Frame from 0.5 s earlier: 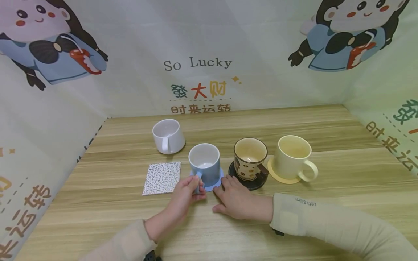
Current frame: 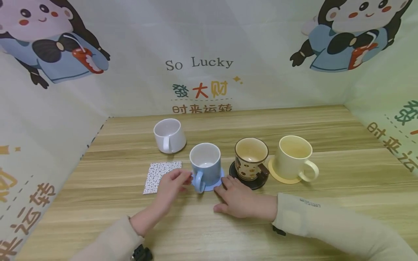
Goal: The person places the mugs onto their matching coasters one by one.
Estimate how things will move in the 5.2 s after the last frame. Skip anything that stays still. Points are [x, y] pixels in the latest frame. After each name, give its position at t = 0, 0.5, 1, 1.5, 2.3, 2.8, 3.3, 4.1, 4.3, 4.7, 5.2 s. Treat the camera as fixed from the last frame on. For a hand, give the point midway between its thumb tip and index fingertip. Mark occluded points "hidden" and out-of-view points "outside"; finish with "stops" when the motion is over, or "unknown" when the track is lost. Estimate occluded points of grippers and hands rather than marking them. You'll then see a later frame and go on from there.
white mug: [170, 136] [170, 136] [170, 136] [170, 136] [169, 135] [169, 135] [169, 136] [165, 140] [164, 141] [159, 148] [157, 156]
left hand: [187, 169] [160, 146] [161, 141] [166, 144] [168, 143] [169, 142] [167, 142] [160, 145] [158, 148] [153, 156] [150, 164]
right hand: [208, 192] [198, 209] [175, 213] [163, 204] [163, 200] stops

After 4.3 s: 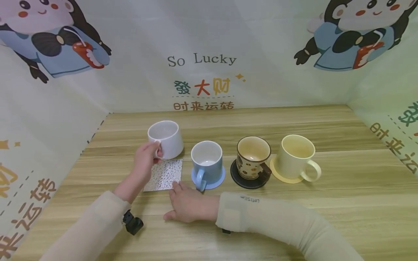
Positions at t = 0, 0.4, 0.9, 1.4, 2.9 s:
white mug: [166, 139] [161, 145] [159, 154] [158, 158] [156, 162]
left hand: [159, 146] [154, 153] [151, 162] [151, 164] [152, 170]

